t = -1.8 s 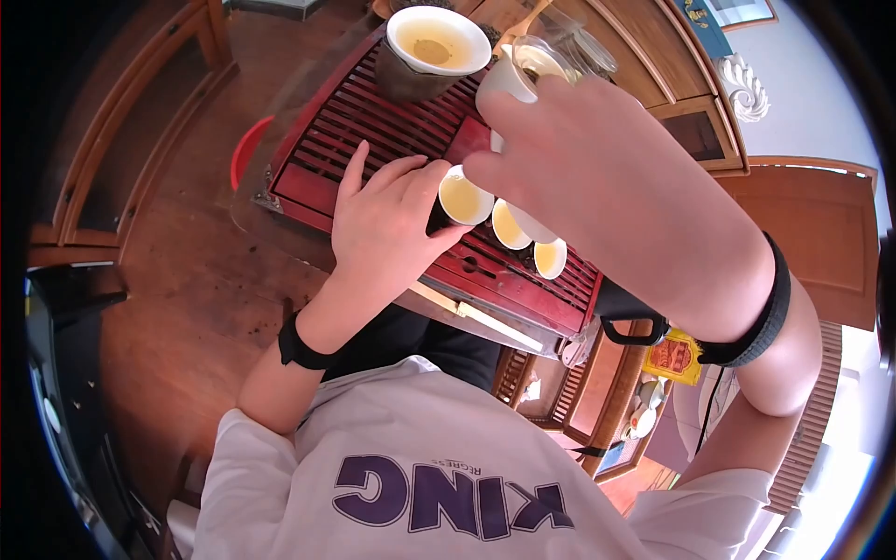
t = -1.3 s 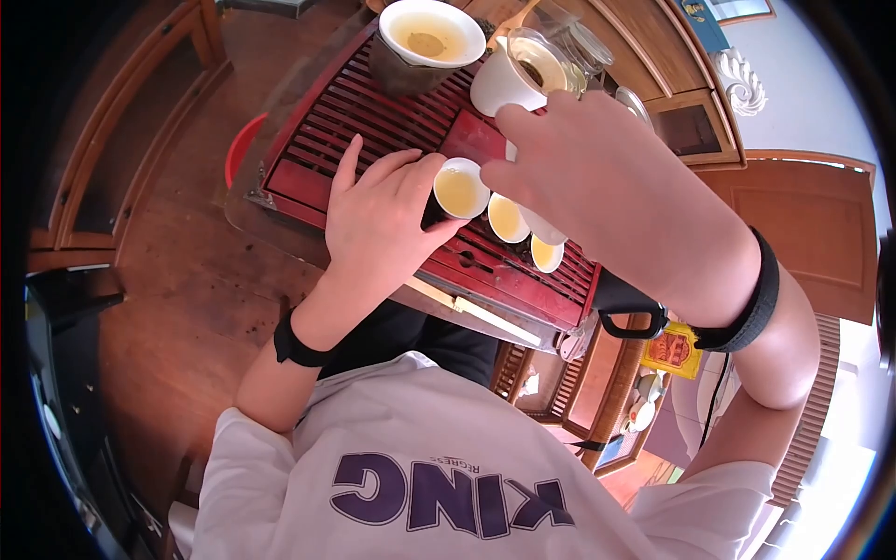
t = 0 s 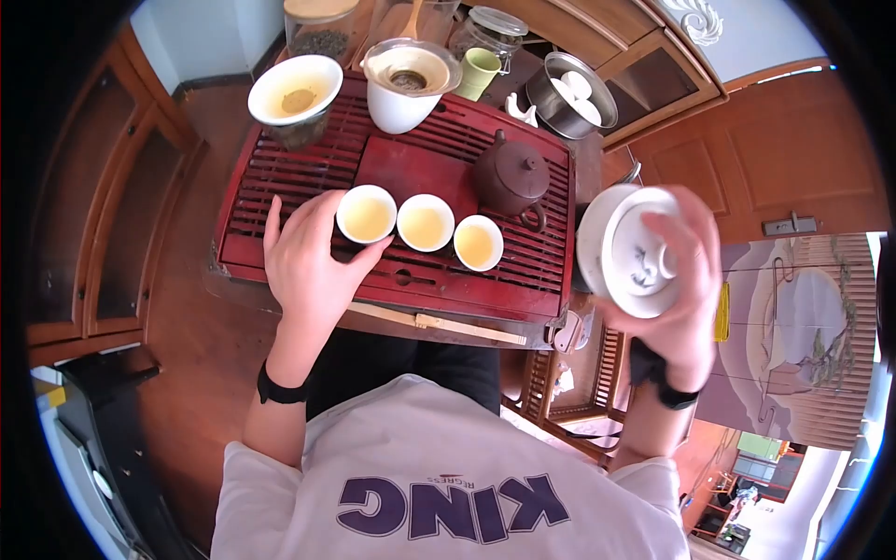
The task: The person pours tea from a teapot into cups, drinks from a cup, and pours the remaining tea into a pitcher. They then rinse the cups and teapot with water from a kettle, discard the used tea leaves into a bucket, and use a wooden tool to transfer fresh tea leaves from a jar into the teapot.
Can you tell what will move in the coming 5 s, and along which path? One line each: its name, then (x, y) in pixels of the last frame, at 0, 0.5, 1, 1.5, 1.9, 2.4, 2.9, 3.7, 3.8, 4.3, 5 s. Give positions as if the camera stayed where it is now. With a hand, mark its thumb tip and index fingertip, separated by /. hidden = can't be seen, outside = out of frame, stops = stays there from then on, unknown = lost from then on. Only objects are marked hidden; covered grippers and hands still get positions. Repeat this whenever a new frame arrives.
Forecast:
white gaiwan bowl with saucer: (610, 249) (540, 272) (529, 270) stops
white gaiwan lid: (647, 255) (570, 273) (557, 272) (564, 272) (575, 273) (570, 267) (603, 276) (605, 273) (589, 273) (590, 282) (581, 284)
left hand: (376, 235)/(347, 195) (370, 237)/(346, 193) (375, 241)/(345, 199) (367, 237)/(344, 196) (365, 237)/(341, 195) (363, 235)/(339, 193) stops
right hand: (603, 287)/(640, 218) (521, 302)/(575, 248) (510, 302)/(564, 249) (553, 277)/(567, 252) (565, 272)/(581, 252) (549, 268)/(578, 250) (590, 267)/(613, 262) (583, 274)/(608, 258) (573, 274)/(597, 256) (589, 270)/(597, 262) (585, 265)/(586, 267)

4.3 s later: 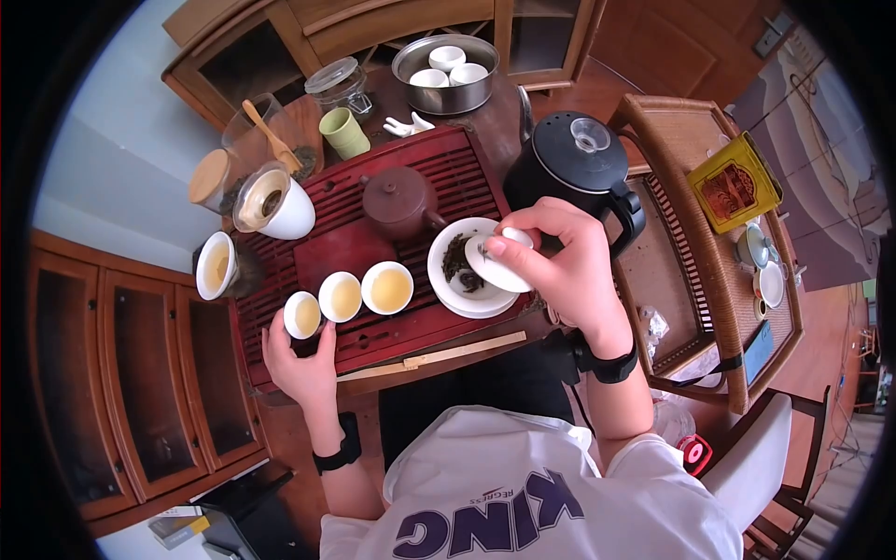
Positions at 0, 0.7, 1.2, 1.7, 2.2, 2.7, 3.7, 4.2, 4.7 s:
white gaiwan lid: (500, 260) (490, 270) (473, 262) (491, 255) (490, 252) (484, 258) (475, 263) (468, 264) (488, 243)
right hand: (483, 252)/(500, 233) (476, 251)/(493, 246) (465, 268)/(472, 253) (479, 257)/(483, 242) (482, 247)/(493, 238) (481, 264)/(487, 239) (472, 273)/(466, 250) (465, 271)/(458, 252) (490, 243)/(488, 219)

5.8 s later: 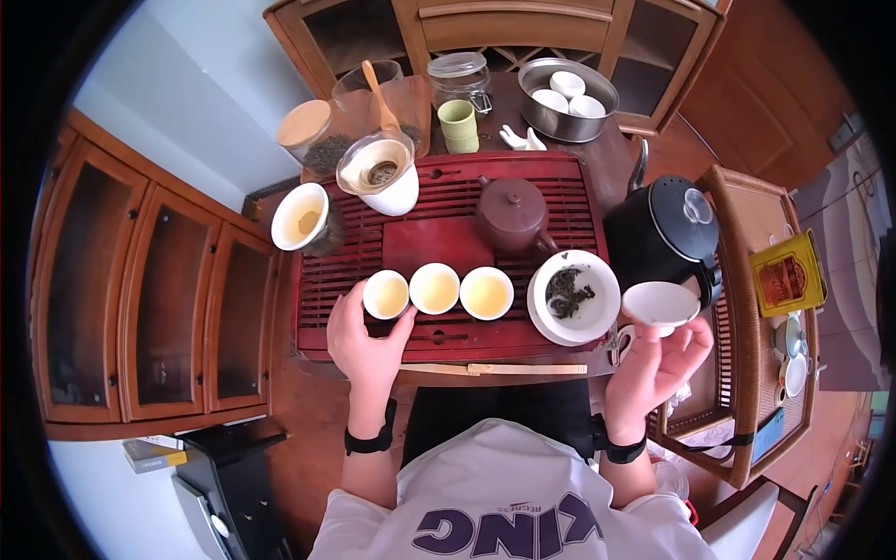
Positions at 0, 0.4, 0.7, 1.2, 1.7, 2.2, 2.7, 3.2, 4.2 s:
white gaiwan lid: (659, 305) (602, 293) (580, 291) (628, 308) (634, 334) (631, 336) (632, 336) (637, 339) (640, 358)
dark pitcher with white strainer top: (307, 220) (307, 220) (307, 220) (307, 220) (307, 220) (309, 215) (307, 215) (319, 188) (554, 265)
left hand: (409, 309)/(369, 283) (408, 306)/(370, 281) (408, 306)/(369, 279) (365, 311)/(320, 280) (330, 249)/(268, 199) (339, 236)/(294, 173) (325, 228)/(295, 185) (341, 221)/(316, 134) (531, 293)/(583, 217)
right hand: (647, 327)/(684, 315) (601, 321)/(612, 309) (577, 305)/(575, 281) (630, 323)/(642, 304) (642, 347)/(648, 331) (633, 349)/(644, 331) (636, 346)/(646, 330) (638, 350)/(652, 334) (638, 371)/(652, 356)

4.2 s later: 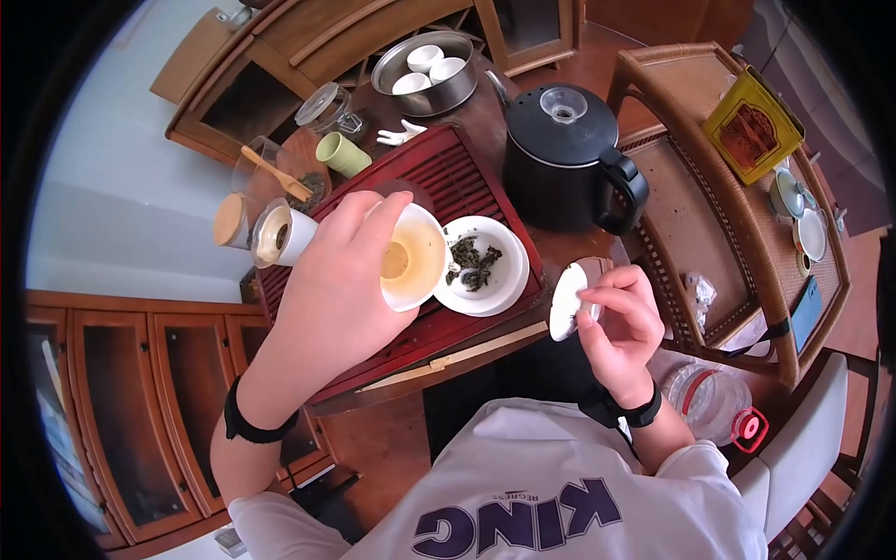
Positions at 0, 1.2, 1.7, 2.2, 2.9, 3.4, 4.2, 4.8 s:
white gaiwan lid: (568, 301) (566, 311) (564, 313) (562, 316) (544, 315) (499, 254) (471, 265) (476, 263)
dark pitcher with white strainer top: (403, 256) (445, 249) (446, 215) (369, 205) (240, 333) (267, 327) (259, 334) (259, 334)
left hand: (405, 289)/(405, 199) (408, 261)/(440, 192) (399, 220)/(439, 165) (365, 228)/(362, 147) (258, 338)/(221, 311) (288, 338)/(247, 303) (324, 377)/(278, 354) (357, 335)/(298, 313)
right hand: (575, 314)/(579, 295) (575, 325)/(577, 303) (574, 327)/(576, 306) (571, 328)/(573, 310) (544, 328)/(548, 306) (496, 270)/(490, 250) (457, 277)/(449, 251) (524, 306)/(534, 260)

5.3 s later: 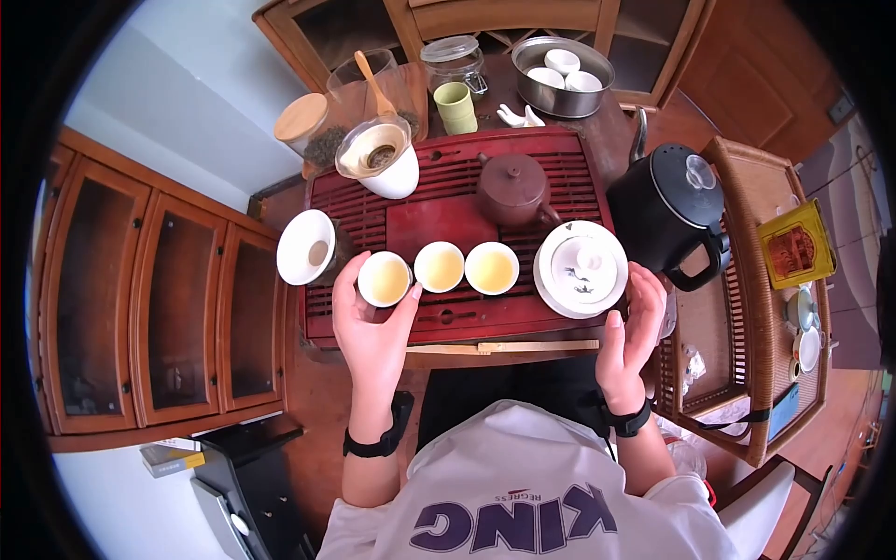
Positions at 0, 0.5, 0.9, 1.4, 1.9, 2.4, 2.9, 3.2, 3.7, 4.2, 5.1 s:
small teacup: (384, 280) (397, 266) (408, 258) (389, 240) (387, 246) stops
small teacup: (438, 267) (438, 267) (438, 267) (438, 267) (438, 267) (438, 267) (438, 267) (438, 267) (403, 249) (326, 137) (345, 119)
left hand: (414, 289)/(370, 253) (407, 280)/(385, 236) (404, 278)/(401, 228) (397, 251)/(381, 208) (404, 261)/(373, 221) (411, 287)/(370, 230) (429, 304)/(392, 233) (442, 298)/(433, 235) (416, 278)/(401, 221) (338, 161)/(324, 118) (325, 138)/(342, 95)

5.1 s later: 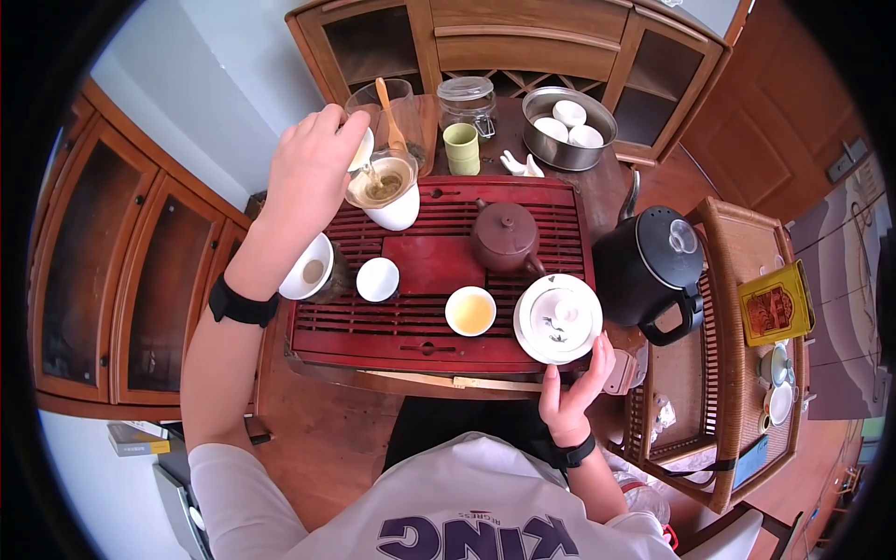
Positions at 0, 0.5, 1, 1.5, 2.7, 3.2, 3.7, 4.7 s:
small teacup: (360, 148) (374, 141) (420, 250) (429, 285) hidden (426, 290) stops
small teacup: (470, 311) (470, 311) (470, 311) (470, 311) (475, 314) (409, 235) (340, 161) (349, 164)
left hand: (338, 163)/(360, 125) (363, 158)/(390, 130) (412, 276)/(426, 228) (413, 311)/(432, 270) (456, 347)/(478, 295) (415, 272)/(419, 218) (362, 182)/(352, 143) (354, 185)/(350, 139)

